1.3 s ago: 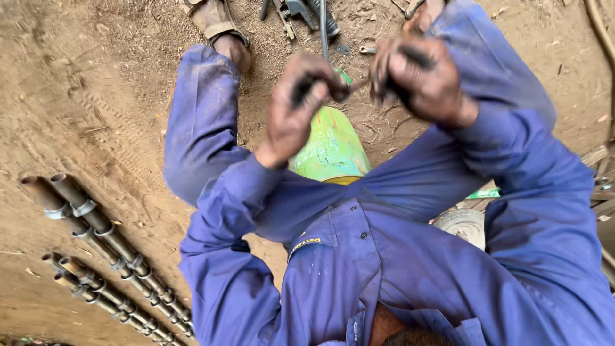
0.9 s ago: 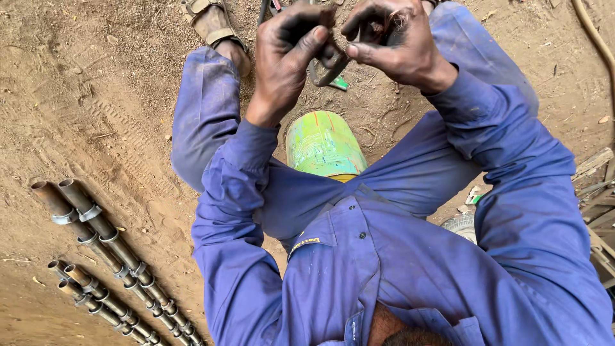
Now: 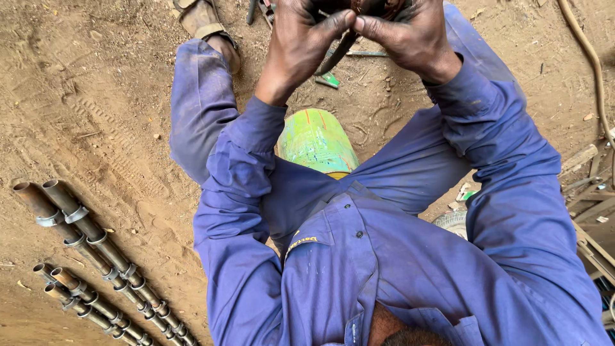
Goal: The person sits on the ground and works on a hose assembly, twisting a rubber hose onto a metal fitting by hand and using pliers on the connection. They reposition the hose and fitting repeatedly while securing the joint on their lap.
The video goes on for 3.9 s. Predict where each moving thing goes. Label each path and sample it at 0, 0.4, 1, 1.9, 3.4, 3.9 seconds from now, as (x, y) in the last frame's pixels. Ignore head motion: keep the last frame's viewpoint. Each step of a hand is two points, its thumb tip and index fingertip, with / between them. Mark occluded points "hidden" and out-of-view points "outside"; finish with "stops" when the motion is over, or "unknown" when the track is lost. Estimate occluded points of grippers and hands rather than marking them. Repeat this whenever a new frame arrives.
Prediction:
dark rubber cable with bare copper strands: (342, 46) (347, 41) (354, 17) (351, 21) (336, 30) (317, 90)
left hand: (352, 11)/(350, 5) outside/(347, 7) (353, 6)/(349, 7) (355, 15)/(351, 10) outside/(340, 20) (353, 124)/(345, 125)
right hand: (355, 22)/(360, 20) (371, 9)/(372, 11) (368, 17)/(365, 11) (371, 10)/(375, 24) (383, 21)/(372, 22) (372, 123)/(372, 115)

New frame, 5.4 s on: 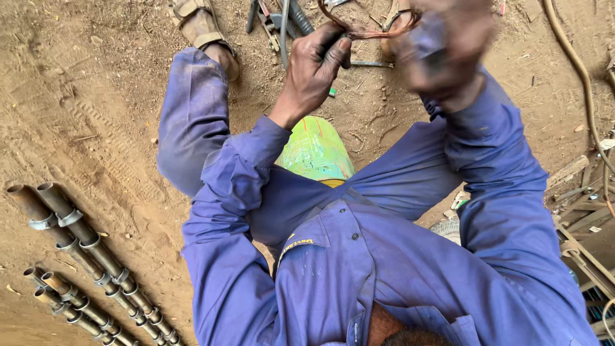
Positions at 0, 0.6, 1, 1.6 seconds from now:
dark rubber cable with bare copper strands: (332, 37) (339, 48) (333, 42) (336, 48)
left hand: (349, 39)/(353, 31) (359, 60)/(354, 49) (352, 47)/(355, 46) (347, 55)/(345, 42)

